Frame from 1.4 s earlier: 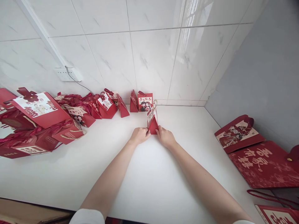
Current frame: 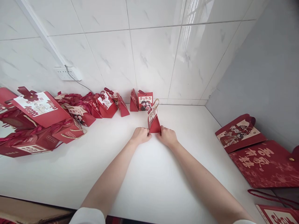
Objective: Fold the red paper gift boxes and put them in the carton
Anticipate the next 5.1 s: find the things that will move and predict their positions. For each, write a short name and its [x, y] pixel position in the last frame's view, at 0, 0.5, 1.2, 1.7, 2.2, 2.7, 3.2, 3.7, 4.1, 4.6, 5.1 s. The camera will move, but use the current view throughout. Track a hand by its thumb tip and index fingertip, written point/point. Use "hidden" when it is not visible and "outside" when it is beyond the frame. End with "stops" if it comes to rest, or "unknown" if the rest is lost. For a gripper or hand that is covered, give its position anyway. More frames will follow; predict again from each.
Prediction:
red gift box with white card and gold handle: [154, 121] [154, 121] [152, 120] [150, 123] [158, 118] [157, 121] [159, 120] [158, 118] [161, 118] [154, 127] [154, 124]
left hand: [149, 134]/[147, 136] [149, 134]/[148, 136] [148, 129]/[147, 130] [145, 126]/[144, 129] [146, 123]/[146, 118] [144, 123]/[144, 115] [152, 129]/[152, 119] [149, 125]/[150, 118] [148, 124]/[152, 120] [144, 124]/[147, 117] [149, 126]/[149, 119]
right hand: [161, 133]/[162, 132] [161, 133]/[161, 132] [158, 130]/[159, 131] [164, 123]/[161, 126] [162, 122]/[160, 127] [166, 123]/[167, 120] [165, 124]/[164, 123] [165, 125]/[163, 120] [165, 127]/[164, 119] [167, 123]/[164, 117] [158, 129]/[159, 121]

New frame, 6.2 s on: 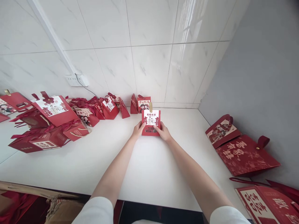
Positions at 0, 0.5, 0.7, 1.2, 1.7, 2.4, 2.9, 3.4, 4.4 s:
red gift box with white card and gold handle: [151, 123] [145, 129] [147, 127] [147, 122] [144, 122] [148, 125] [150, 121] [150, 122] [146, 128]
left hand: [146, 123]/[147, 120] [139, 124]/[141, 120] [146, 132]/[147, 125] [142, 125]/[144, 126] [139, 126]/[141, 126] [140, 125]/[145, 131] [140, 125]/[140, 123] [143, 124]/[144, 122] [142, 125]/[140, 118]
right hand: [155, 126]/[156, 122] [152, 136]/[152, 133] [151, 138]/[151, 133] [157, 127]/[159, 126] [155, 130]/[153, 126] [155, 129]/[153, 127] [156, 129]/[157, 121] [157, 127]/[157, 121] [153, 133]/[152, 125]

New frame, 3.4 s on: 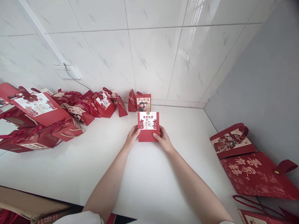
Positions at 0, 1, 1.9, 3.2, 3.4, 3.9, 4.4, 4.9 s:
red gift box with white card and gold handle: [149, 126] [143, 134] [144, 133] [147, 125] [147, 126] [148, 125] [147, 125] [142, 133]
left hand: [140, 129]/[142, 125] [138, 132]/[136, 124] [138, 132]/[132, 123] [138, 129]/[143, 128] [138, 129]/[143, 129] [139, 131]/[144, 130] [138, 135]/[138, 134] [120, 128]/[134, 123]
right hand: [155, 133]/[156, 125] [150, 140]/[151, 130] [150, 140]/[151, 130] [158, 131]/[156, 134] [158, 131]/[156, 134] [159, 131]/[157, 134] [158, 131]/[158, 135] [156, 134]/[156, 129]

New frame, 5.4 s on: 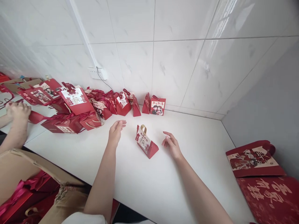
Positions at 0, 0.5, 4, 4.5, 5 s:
red gift box with white card and gold handle: [146, 142] [128, 143] [157, 143] stops
left hand: [122, 121]/[126, 121] [124, 137]/[124, 139] unknown
right hand: [167, 136]/[164, 133] [136, 170]/[132, 161] [146, 157]/[151, 146] stops

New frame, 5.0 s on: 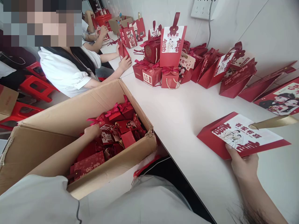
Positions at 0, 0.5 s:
left hand: [104, 130]/[100, 130] [127, 121]/[123, 121]

